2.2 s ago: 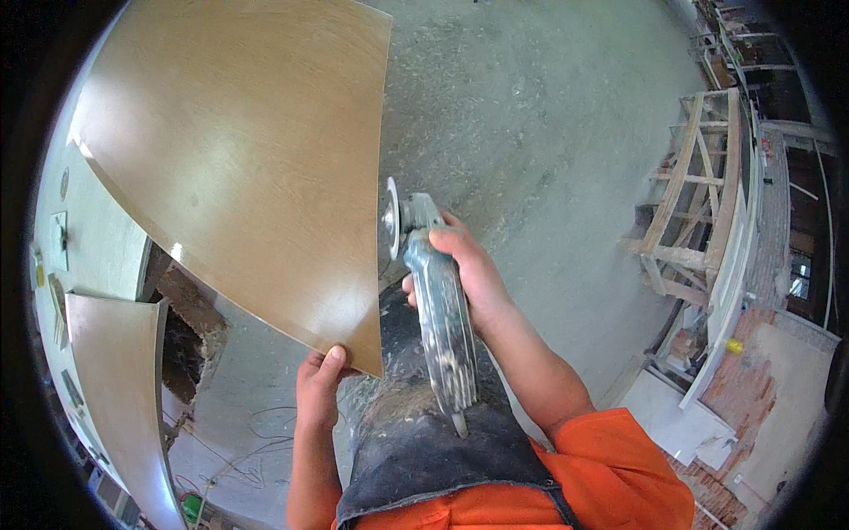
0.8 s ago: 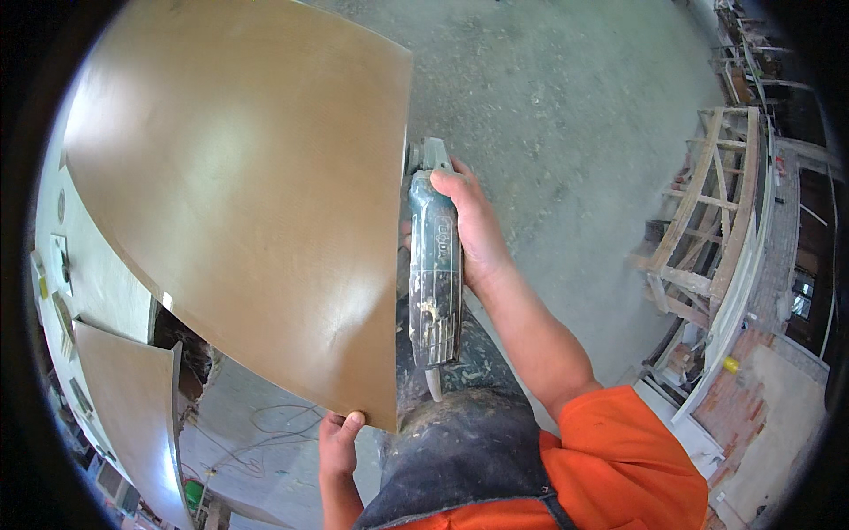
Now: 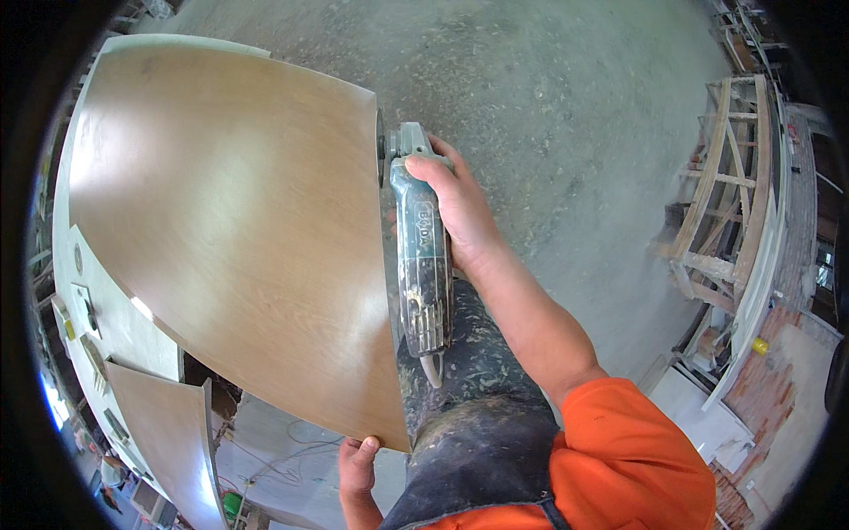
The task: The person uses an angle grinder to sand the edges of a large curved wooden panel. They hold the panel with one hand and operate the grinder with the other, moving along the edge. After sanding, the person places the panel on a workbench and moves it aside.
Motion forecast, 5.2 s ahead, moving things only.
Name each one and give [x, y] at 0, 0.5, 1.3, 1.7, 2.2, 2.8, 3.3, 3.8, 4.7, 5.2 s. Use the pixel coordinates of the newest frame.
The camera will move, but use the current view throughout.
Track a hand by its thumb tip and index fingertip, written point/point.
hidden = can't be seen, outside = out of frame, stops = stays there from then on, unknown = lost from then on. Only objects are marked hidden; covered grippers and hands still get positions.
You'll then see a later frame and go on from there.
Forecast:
large glossy wooden panel: [245, 225] [256, 217] [275, 246] [268, 247] [249, 218] [257, 208] [269, 231] [268, 232] [263, 238] [266, 249]
dusty blue angle grinder: [421, 241] [448, 231] [449, 300] [457, 377] [499, 265] [481, 178] [485, 237] [483, 313] [483, 427] [482, 462]
left hand: [372, 436]/[373, 428] [380, 436]/[382, 420] [379, 432]/[381, 413] [380, 413]/[385, 397] [370, 409]/[371, 389] [376, 415]/[379, 395] [379, 420]/[381, 401] [378, 416]/[381, 397] [379, 404]/[384, 395] [381, 403]/[385, 393]
right hand: [416, 160]/[418, 140] [446, 130]/[423, 154] [441, 222]/[423, 207] [456, 311]/[435, 291] [507, 160]/[461, 189] [472, 81]/[441, 110] [480, 129]/[447, 153] [487, 216]/[452, 231] [485, 383]/[479, 334] [484, 430]/[480, 381]

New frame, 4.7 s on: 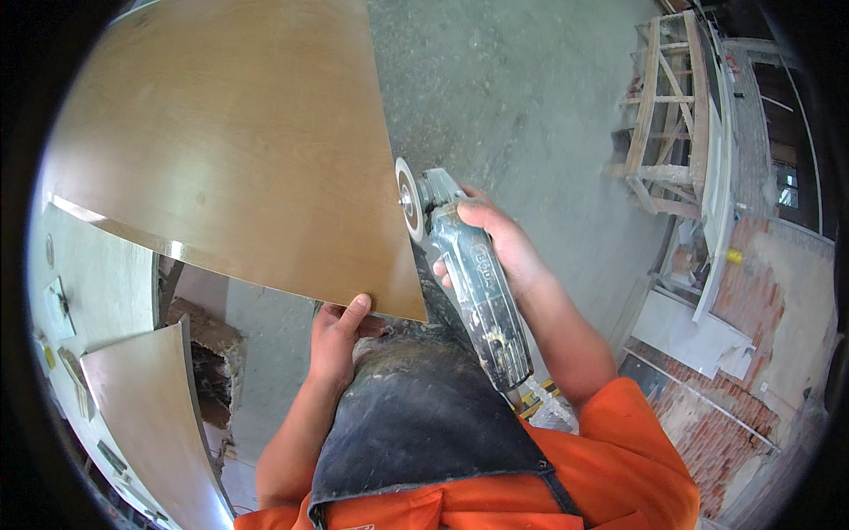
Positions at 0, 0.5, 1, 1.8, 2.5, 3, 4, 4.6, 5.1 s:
dusty blue angle grinder: [475, 278] [487, 333] [487, 351] [462, 192] [440, 106] [436, 71] [462, 181] [482, 311] [488, 361]
left hand: [362, 294]/[367, 294] [364, 291]/[367, 292] [362, 292]/[366, 294] [372, 307]/[375, 304] [373, 317]/[372, 309] [376, 322]/[373, 310] [372, 314]/[373, 309] [366, 301]/[372, 299] [361, 298]/[366, 296]
right hand: [463, 209]/[447, 188] [477, 277]/[460, 245] [478, 302]/[463, 271] [450, 109]/[430, 115] [427, 25]/[402, 59] outside/[400, 28] [451, 95]/[424, 115] [474, 249]/[455, 223] [478, 307]/[461, 277]

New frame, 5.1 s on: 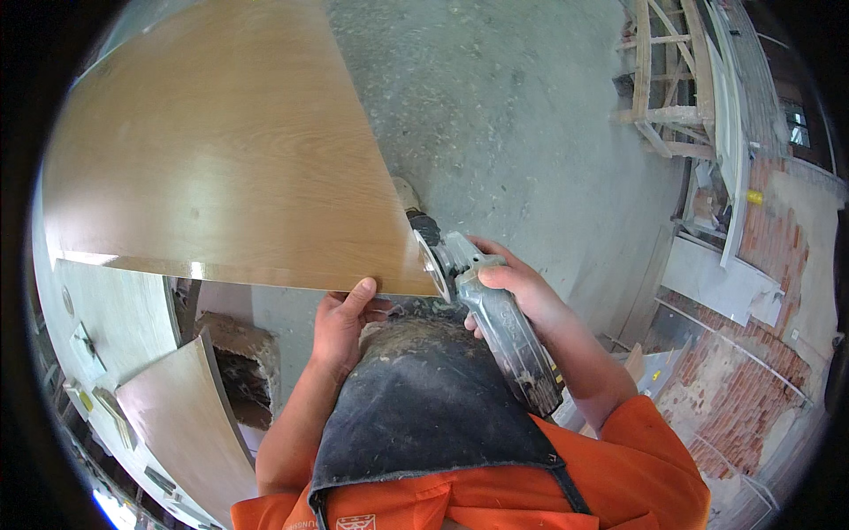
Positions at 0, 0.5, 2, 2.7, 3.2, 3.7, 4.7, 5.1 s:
dusty blue angle grinder: [503, 327] [504, 337] [429, 115] [406, 56] [398, 38] [424, 89] [488, 285] [497, 321]
left hand: [367, 278]/[374, 276] [366, 278]/[372, 275] [384, 295]/[380, 282] [384, 298]/[382, 285] [385, 300]/[383, 287] [381, 298]/[382, 286] [369, 281]/[377, 281] [367, 279]/[373, 278]
right hand: [483, 272]/[466, 243] [487, 287]/[468, 254] [397, 33]/[388, 54] outside/[363, 20] outside/[354, 5] [393, 10]/[374, 45] [467, 224]/[447, 194] [478, 264]/[459, 233]

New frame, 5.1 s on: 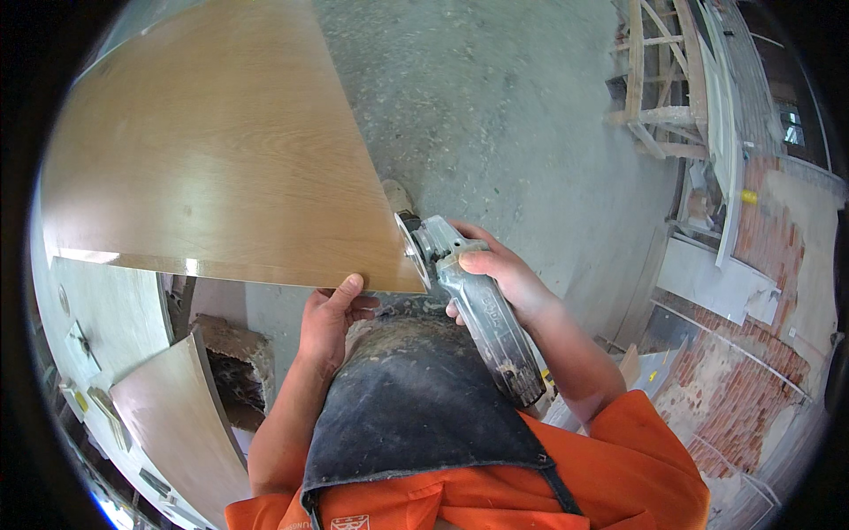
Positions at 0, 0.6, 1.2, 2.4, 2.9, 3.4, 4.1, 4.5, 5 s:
large glossy wooden panel: [223, 152] [220, 153] [212, 152] [207, 143] [204, 147] [198, 148] [165, 165] [179, 156] [194, 166]
dusty blue angle grinder: [484, 314] [489, 331] [465, 255] [398, 80] [379, 45] [413, 140] [433, 141] [399, 88] [368, 64]
left hand: [355, 273]/[362, 274] [353, 273]/[361, 275] [362, 281]/[369, 281] [369, 293]/[372, 289] [369, 299]/[370, 295] [363, 302]/[366, 295] [326, 327]/[328, 313] [343, 317]/[346, 300] [361, 319]/[366, 312]
right hand: [463, 256]/[446, 228] [470, 282]/[454, 247] [439, 187]/[425, 165] [367, 4]/[355, 40] outside/[341, 14] [385, 65]/[373, 81] [423, 73]/[398, 81] [377, 16]/[361, 34] outside/[330, 34]

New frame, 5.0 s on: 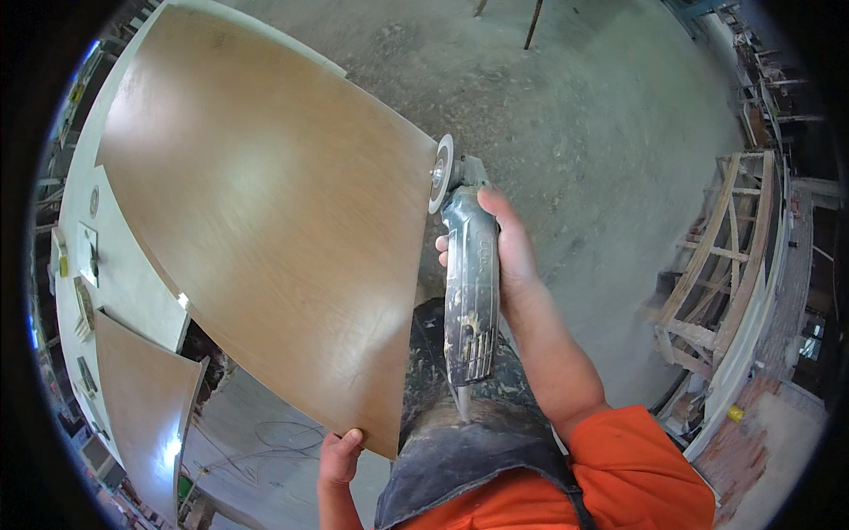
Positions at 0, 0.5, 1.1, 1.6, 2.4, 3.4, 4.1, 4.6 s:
large glossy wooden panel: [279, 212] [284, 230] [284, 232] [259, 232] [244, 230] [273, 249] [295, 254] [307, 236]
dusty blue angle grinder: [470, 269] [470, 276] [453, 361] [489, 403] [478, 363] [463, 306] stops
left hand: [355, 430]/[360, 421] [354, 433]/[359, 430] [351, 429]/[358, 418] [345, 420]/[341, 405] [371, 433]/[320, 415] [352, 445]/[347, 428] [354, 445]/[351, 428] [355, 425]/[353, 410]
right hand: [490, 186]/[454, 205] [486, 195]/[467, 188] [465, 303]/[452, 271] [517, 360]/[501, 335] [510, 298]/[464, 313] [485, 214]/[445, 235] [482, 223]/[460, 219] [481, 228]/[462, 215]

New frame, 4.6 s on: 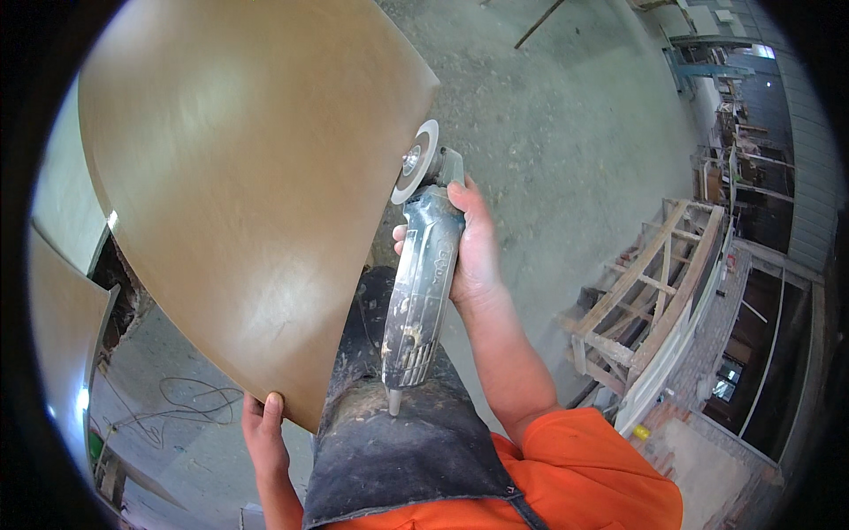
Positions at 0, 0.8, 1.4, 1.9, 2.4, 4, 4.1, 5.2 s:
large glossy wooden panel: [252, 166] [282, 157] [301, 146] [310, 137] [279, 179] [293, 175] [294, 175] [289, 168]
dusty blue angle grinder: [424, 265] [421, 272] [418, 278] [409, 292] [395, 287] [375, 411] stops
left hand: [272, 395]/[269, 377] [288, 349]/[287, 335] [304, 314]/[301, 303] [310, 280]/[308, 278] [292, 327]/[292, 320] [314, 322]/[313, 318] [314, 322]/[313, 318] [310, 328]/[309, 319]
right hand: [459, 183]/[434, 170] [449, 201]/[435, 185] [447, 210]/[432, 198] [432, 225]/[416, 217] [423, 218]/[389, 231] [388, 366]/[389, 334] [388, 368]/[388, 335] [396, 360]/[394, 325]

